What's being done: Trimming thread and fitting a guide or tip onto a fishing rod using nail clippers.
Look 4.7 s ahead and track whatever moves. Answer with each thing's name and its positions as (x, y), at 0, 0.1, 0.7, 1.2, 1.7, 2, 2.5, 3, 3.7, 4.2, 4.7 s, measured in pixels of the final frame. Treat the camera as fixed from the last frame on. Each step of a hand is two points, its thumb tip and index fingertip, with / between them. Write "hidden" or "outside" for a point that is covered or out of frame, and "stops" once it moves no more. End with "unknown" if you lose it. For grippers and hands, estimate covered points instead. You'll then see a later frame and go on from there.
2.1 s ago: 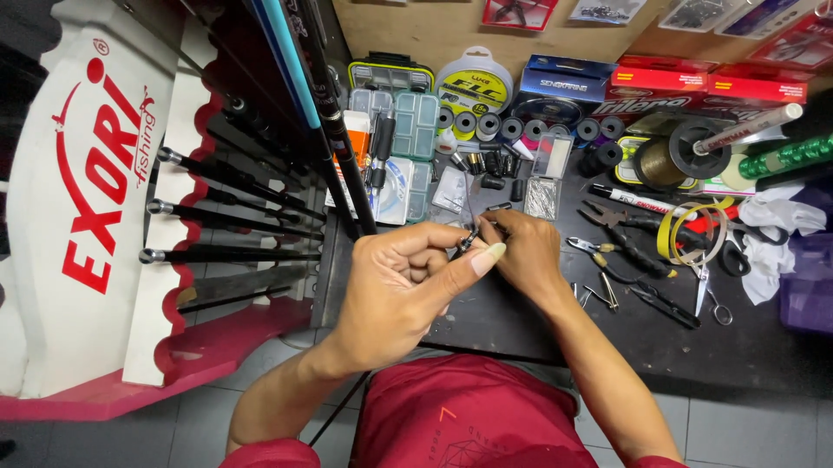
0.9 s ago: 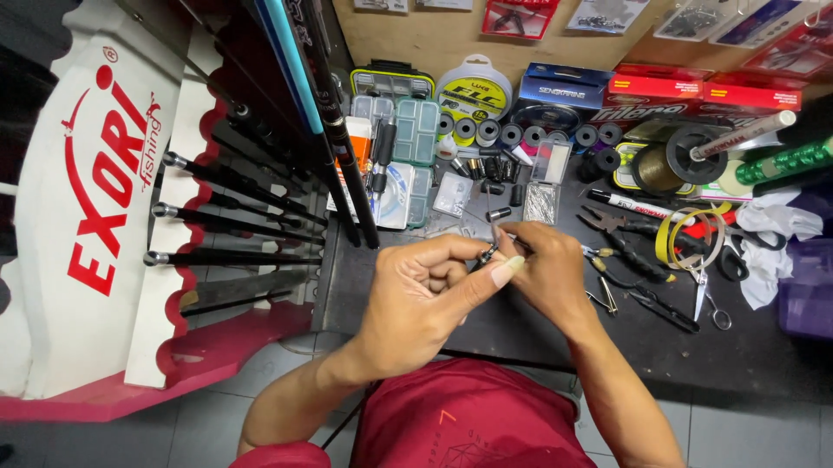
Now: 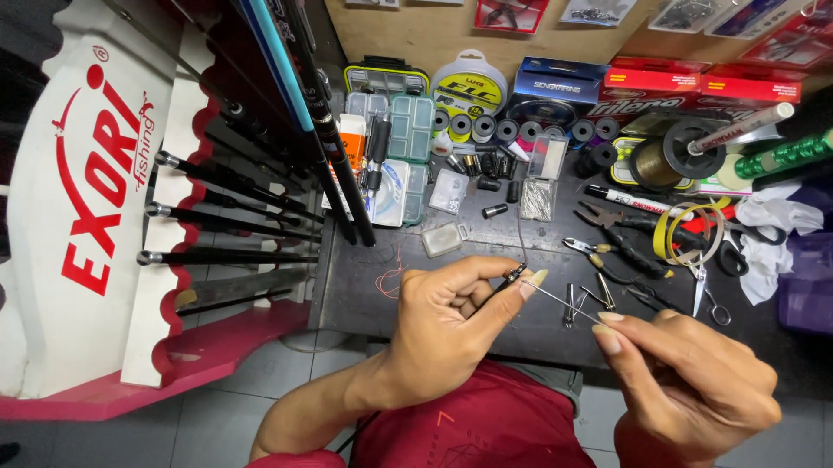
black fishing rod tip section: (512, 277) (511, 277) (512, 274) (498, 268) (484, 262) (491, 264) (502, 270) (509, 274) (508, 280) (512, 277) (515, 288)
long thin metal needle: (568, 304) (567, 304) (569, 304) (585, 236) hidden hidden hidden hidden hidden hidden hidden
left hand: (530, 290)/(522, 279) (530, 289)/(523, 279) (530, 287)/(521, 279) (521, 279)/(509, 273) (503, 272)/(499, 266) (511, 276)/(507, 270) (528, 283)/(517, 281) (533, 288)/(524, 285) (534, 293)/(529, 284) (532, 289)/(525, 256) (532, 298)/(536, 256)
right hand: (600, 314)/(613, 319) (599, 315)/(611, 317) (604, 311)/(614, 316) (597, 247)/(598, 250) (490, 260)/(494, 257) (490, 268)/(501, 273) outside (550, 463)/outside (560, 422)/(559, 417) (548, 415)/(543, 404) (569, 362)/(558, 345)

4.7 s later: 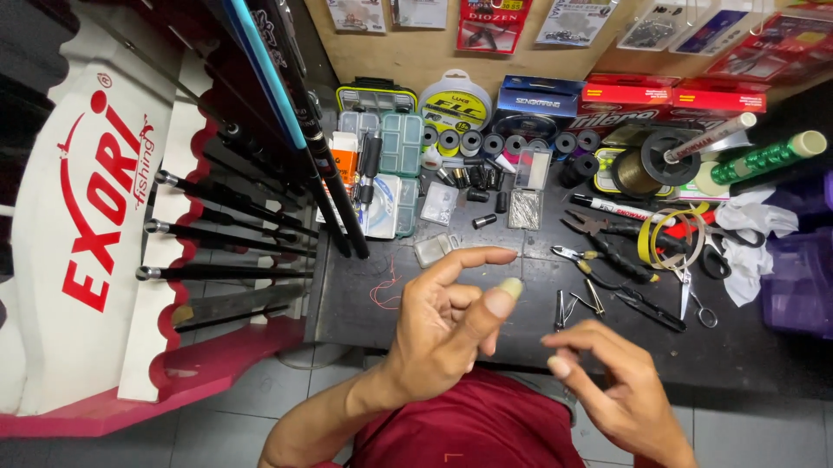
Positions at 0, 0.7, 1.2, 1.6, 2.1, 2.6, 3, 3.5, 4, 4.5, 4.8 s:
black fishing rod tip section: (497, 288) (501, 303) (503, 303) (506, 306) (505, 306) (507, 310) (513, 313) stops
left hand: (511, 296)/(517, 259) (516, 329)/(490, 318) (502, 326)/(484, 329) (500, 330)/(494, 332) (501, 330)/(494, 332) (501, 334)/(499, 339) (503, 334)/(504, 343) (503, 336)/(503, 339) (507, 336)/(509, 321) (512, 339)/(513, 330) (534, 340)/(524, 316)
right hand: (556, 361)/(545, 346) (573, 335)/(552, 335) (552, 334)/(554, 323) (548, 335)/(552, 321) (554, 338)/(560, 327) (558, 338)/(565, 327) (558, 334)/(562, 328) (557, 338)/(561, 333) (557, 351)/(565, 342) (559, 339)/(564, 330) (560, 335)/(562, 327)

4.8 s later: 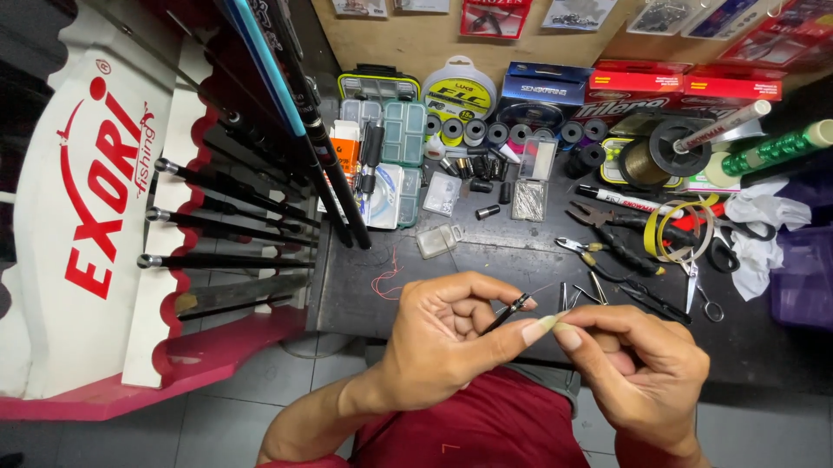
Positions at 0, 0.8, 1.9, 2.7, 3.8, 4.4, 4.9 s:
black fishing rod tip section: (514, 307) (515, 305) (512, 300) (461, 275) (439, 263) (456, 273) (483, 290)
long thin metal needle: (454, 264) (454, 264) (454, 264) hidden (456, 217) (490, 237) (545, 330)
left hand: (534, 331)/(524, 308) (544, 323)/(540, 308) (537, 313)/(536, 310) (483, 286)/(483, 281) (459, 275)/(459, 270) (478, 281)/(476, 283) (502, 302)/(500, 296)
right hand: (561, 327)/(563, 319) (565, 327)/(570, 320) (569, 332)/(570, 331) (469, 280)/(484, 279) (475, 229)/(477, 227) (493, 238)/(495, 238) (590, 355)/(596, 347)

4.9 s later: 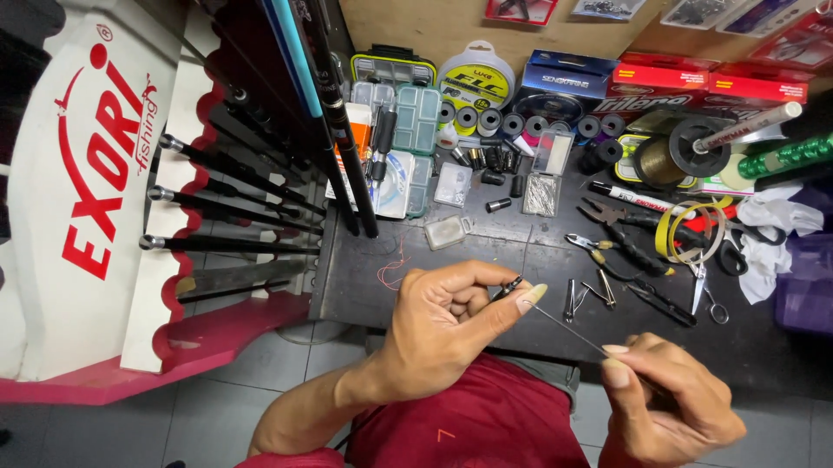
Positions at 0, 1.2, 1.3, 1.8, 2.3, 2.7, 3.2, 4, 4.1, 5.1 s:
black fishing rod tip section: (508, 287) (511, 296) (512, 296) (490, 277) (511, 274) (522, 263) (532, 263) (539, 257) (541, 257) (551, 261)
large gold-tinted nail clippers: (605, 287) (605, 287) (605, 287) (605, 287) (605, 287) (609, 277) (620, 287) (623, 284) (623, 285) (631, 278)
left hand: (528, 300)/(525, 294) (531, 311)/(527, 303) (532, 310)/(527, 301) (512, 291)/(504, 284) (535, 284)/(529, 282) (546, 275)/(542, 270) (556, 271)/(549, 269) (553, 256)/(549, 226) (558, 262)/(550, 230) (564, 269)/(558, 239)
right hand: (612, 357)/(617, 349) (615, 362)/(619, 355) (625, 361)/(628, 353) (507, 264)/(508, 260) (494, 275)/(497, 268) (599, 295)/(601, 283) (615, 303)/(612, 305) (616, 296)/(614, 303) (614, 296)/(615, 303) (627, 290)/(623, 299)

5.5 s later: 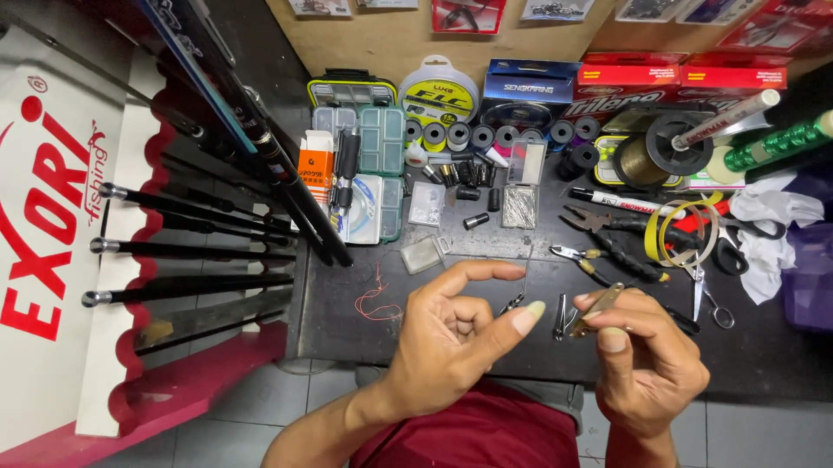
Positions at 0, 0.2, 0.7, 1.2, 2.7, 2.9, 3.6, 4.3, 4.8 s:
black fishing rod tip section: (512, 306) (515, 312) (514, 318) (516, 320) (516, 321) (516, 322) (517, 320) stops
large gold-tinted nail clippers: (596, 309) (602, 318) (593, 335) (573, 344) (568, 338) (568, 339) (570, 337) (566, 329) (576, 330)
left hand: (531, 314)/(526, 275) (541, 340)/(530, 300) (536, 341)/(539, 339) (536, 349)/(533, 351) (538, 347)/(533, 351) (538, 347)/(534, 351) (541, 346)/(538, 349) (544, 343)/(539, 345) (543, 338)/(541, 339)
right hand: (610, 325)/(592, 320) (609, 338)/(665, 298) (586, 376)/(651, 345) (571, 382)/(630, 357) (571, 372)/(624, 350) (572, 376)/(624, 347) (574, 376)/(628, 346) (576, 368)/(629, 347) (580, 371)/(638, 342)

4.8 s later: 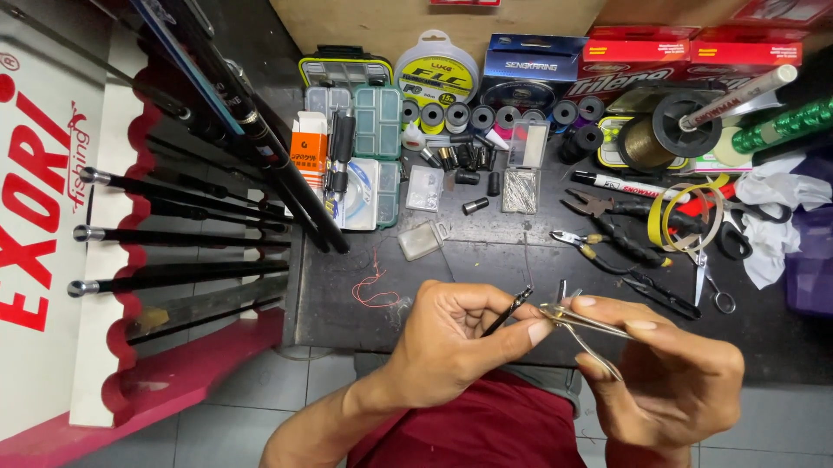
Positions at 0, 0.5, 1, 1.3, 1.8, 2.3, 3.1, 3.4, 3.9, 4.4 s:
black fishing rod tip section: (515, 304) (508, 299) (519, 287) (525, 283) (461, 238) (477, 247) (495, 243) (519, 251) (572, 239) (584, 195)
large gold-tinted nail clippers: (583, 325) (607, 303) (546, 292) (565, 306) (693, 278) outside (678, 265) (720, 243) (700, 246) (734, 197)
left hand: (544, 329)/(543, 329) (540, 321)/(532, 332) (540, 313)/(542, 312) (552, 306)/(551, 302) (491, 254)/(486, 256) (506, 261)/(500, 267) (500, 268)/(487, 211) (514, 278)/(510, 232) (564, 274)/(560, 260) (603, 221)/(563, 171)
right hand: (582, 362)/(643, 332) (604, 312)/(605, 319) (535, 303)/(539, 309) (557, 323)/(556, 305) (684, 296)/(700, 299) outside (649, 264)/(676, 281) (726, 237)/(731, 258) (732, 275)/(817, 223) (749, 237)/outside

